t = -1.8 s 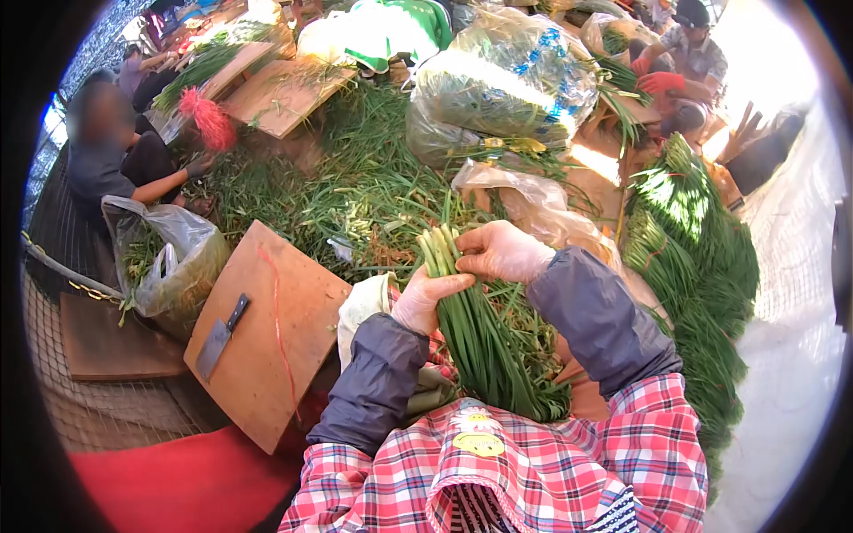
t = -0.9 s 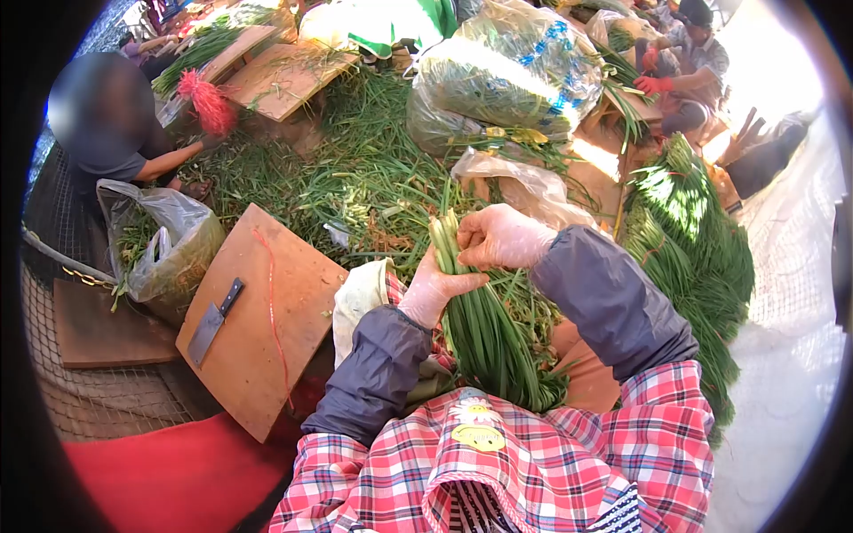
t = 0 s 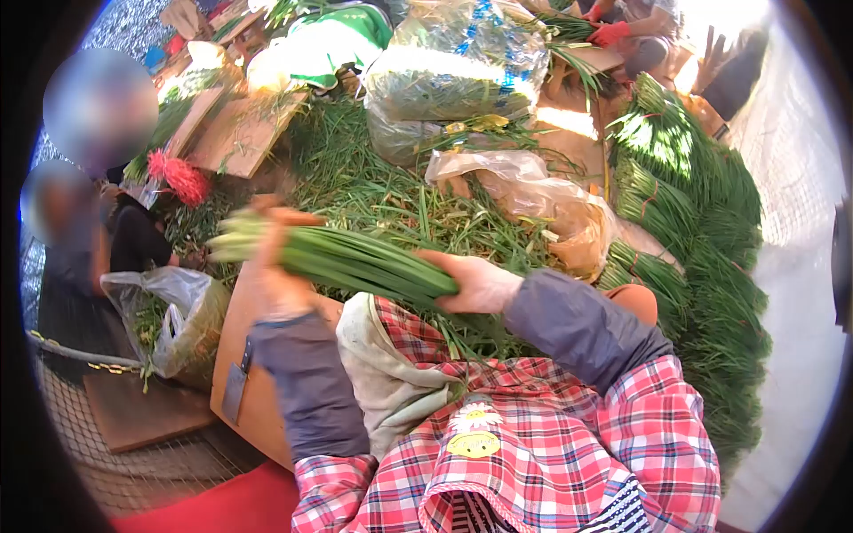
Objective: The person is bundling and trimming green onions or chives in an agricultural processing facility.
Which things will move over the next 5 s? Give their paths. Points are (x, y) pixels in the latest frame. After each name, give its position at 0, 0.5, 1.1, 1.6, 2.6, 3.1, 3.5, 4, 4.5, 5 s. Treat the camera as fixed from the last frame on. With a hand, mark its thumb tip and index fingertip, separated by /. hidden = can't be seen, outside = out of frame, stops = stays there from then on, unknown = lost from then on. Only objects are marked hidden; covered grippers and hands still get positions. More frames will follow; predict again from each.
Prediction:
bunch of green chives: (349, 260) (317, 223) (381, 257) (364, 181) (409, 248) (401, 231) (403, 225) (438, 208) (441, 206) (285, 258)
left hand: (274, 225)/(271, 205) (165, 227)/(153, 193) (247, 256)/(224, 191) (405, 215)/(401, 203) (421, 269)/(450, 239) (430, 260)/(440, 218) (441, 268)/(454, 244) (474, 270)/(467, 244) (474, 274)/(465, 247) (274, 255)/(258, 224)
right hand: (440, 303)/(420, 257) (545, 269)/(538, 257) (458, 205)/(445, 198) (505, 269)/(444, 286) (468, 298)/(444, 287) (474, 233)/(473, 212) (419, 192)/(429, 196) (409, 107)/(410, 80) (460, 35)/(445, 51) (488, 239)/(480, 224)

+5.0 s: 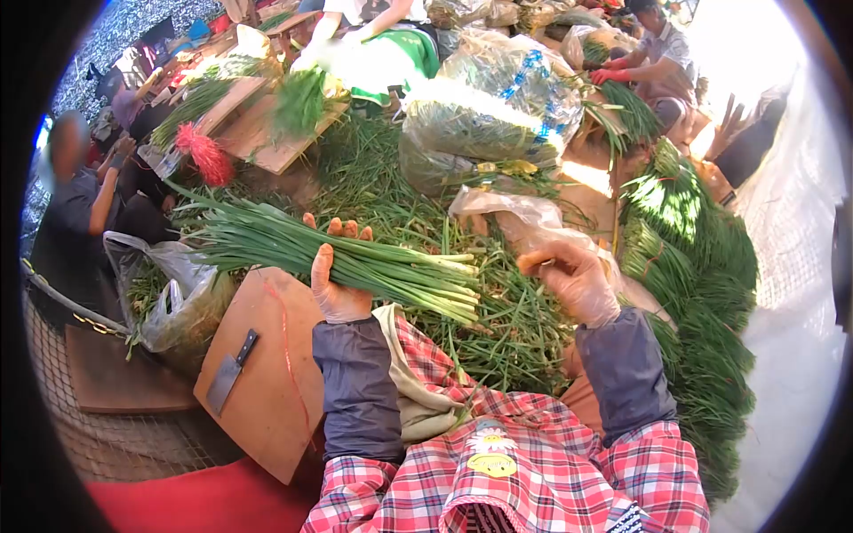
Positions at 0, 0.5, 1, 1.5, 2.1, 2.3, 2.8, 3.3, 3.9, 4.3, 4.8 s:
bunch of green chives: (333, 256) (346, 275) (338, 283) (344, 288) (333, 287) (327, 281) (335, 287) (298, 305) (277, 321) (191, 351) (295, 364)
left hand: (326, 250)/(309, 217) (329, 268)/(319, 226) (323, 276)/(317, 234) (325, 283)/(335, 234) (314, 278)/(321, 235) (325, 278)/(333, 237) (326, 280)/(313, 243) (280, 303)/(263, 266) (240, 323)/(219, 290) (157, 349)/(141, 323) (304, 374)/(295, 371)
right hand: (535, 270)/(529, 257) (471, 280)/(466, 269) (509, 279)/(504, 265) (444, 297)/(435, 280) (505, 316)/(507, 307) (448, 315)/(443, 276) (422, 298)/(414, 282) (485, 294)/(480, 281) (508, 327)/(505, 306) (236, 340)/(199, 294) (306, 318)/(290, 315)

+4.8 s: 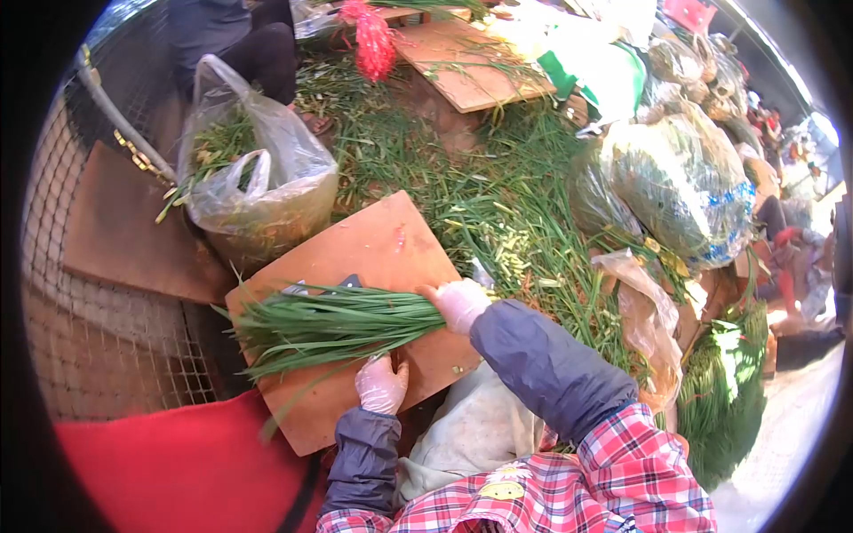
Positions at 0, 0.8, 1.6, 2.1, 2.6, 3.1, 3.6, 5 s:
bunch of green chives: (367, 321) (366, 320) (376, 312) (356, 295) stops
clear plastic bag with yellow stripe: (646, 320) (646, 320) (646, 320) (646, 320) (692, 343) (687, 370) (686, 367) (700, 352)
pile of chive trimmings: (546, 273) (546, 273) (546, 273) (546, 273) (546, 273) (546, 273) (563, 355) (640, 297)
left hand: (404, 367)/(392, 357) (360, 303)/(353, 275) (464, 288)/(462, 258) (598, 272)/(590, 251) (593, 284)/(583, 263) (575, 403)/(569, 404) (497, 387)/(479, 398) (663, 325)/(664, 326)
right hand: (443, 309)/(423, 293) (382, 305)/(396, 296) (692, 419)/(709, 411) (667, 384)/(683, 371) (720, 365)/(719, 362) (721, 391)/(724, 388) (706, 413)/(712, 396) (694, 352)/(689, 350)

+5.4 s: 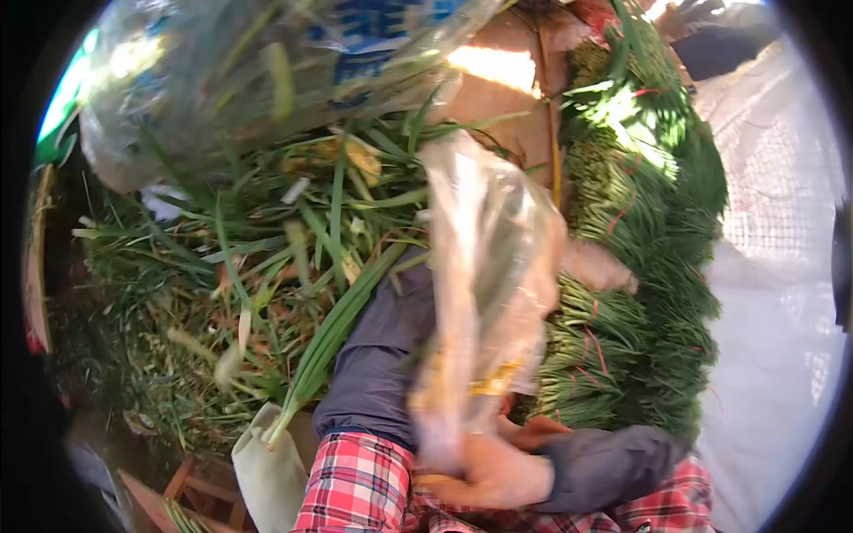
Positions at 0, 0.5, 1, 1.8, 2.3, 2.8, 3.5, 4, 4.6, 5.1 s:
clear plastic bag with yellow stripe: (482, 280) (505, 343) (480, 332) (533, 361) (510, 238) (508, 238) (479, 275) (464, 404) (573, 346) (565, 358)
pile of chive trimmings: (280, 266) (245, 460) (319, 291) (284, 287) (275, 196) (330, 302) (292, 239) (284, 376) (393, 327) (370, 299)
left hand: (459, 183)/(471, 185) (113, 417)/(127, 372) (152, 388)/(161, 410) (479, 369)/(474, 343) (476, 164)/(469, 159) (409, 429)/(419, 432) (487, 408)/(494, 414) (421, 436)/(426, 407) (458, 412)/(452, 375) (159, 315)/(148, 326)
right hand: (423, 488)/(415, 457) (455, 453)/(459, 421) (462, 485)/(455, 454) outside/(443, 485) (474, 367)/(459, 326) (458, 362)/(449, 330) (420, 457)/(399, 412) outside (509, 431)/(506, 420) (495, 411)/(486, 399)

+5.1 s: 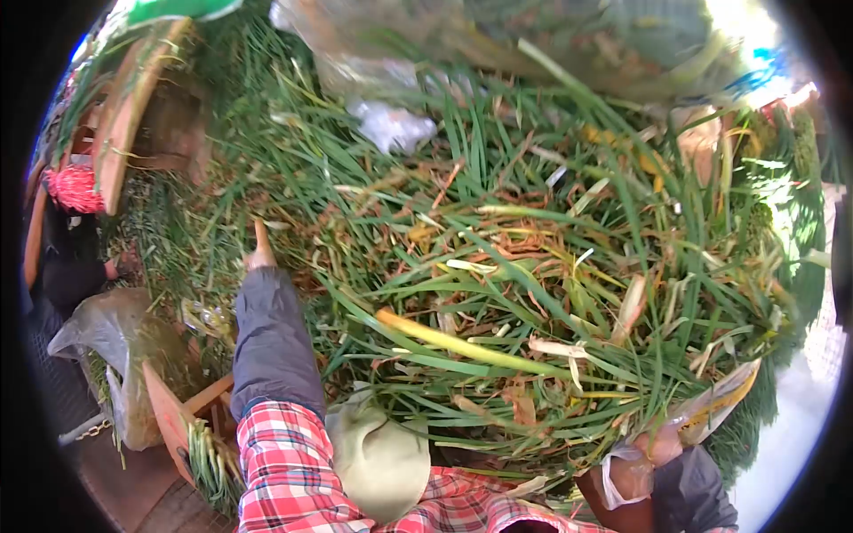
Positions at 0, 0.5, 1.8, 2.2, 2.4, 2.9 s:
clear plastic bag with yellow stripe: (706, 406) (711, 416) (713, 418) (721, 397) (721, 398) (697, 433)
pile of chive trimmings: (520, 286) (554, 273) (662, 301) (682, 343) (668, 311) (678, 316)
left hand: (272, 221)/(251, 227) (368, 205)/(378, 204) (700, 394)/(706, 374) (666, 274)/(655, 248) (613, 175)/(578, 155) (432, 296)/(437, 264)
right hand: (623, 441)/(619, 426) (621, 443)/(620, 438) (720, 381)/(715, 368) (700, 375)/(699, 360) (699, 378)/(701, 362) (715, 394)/(721, 377)

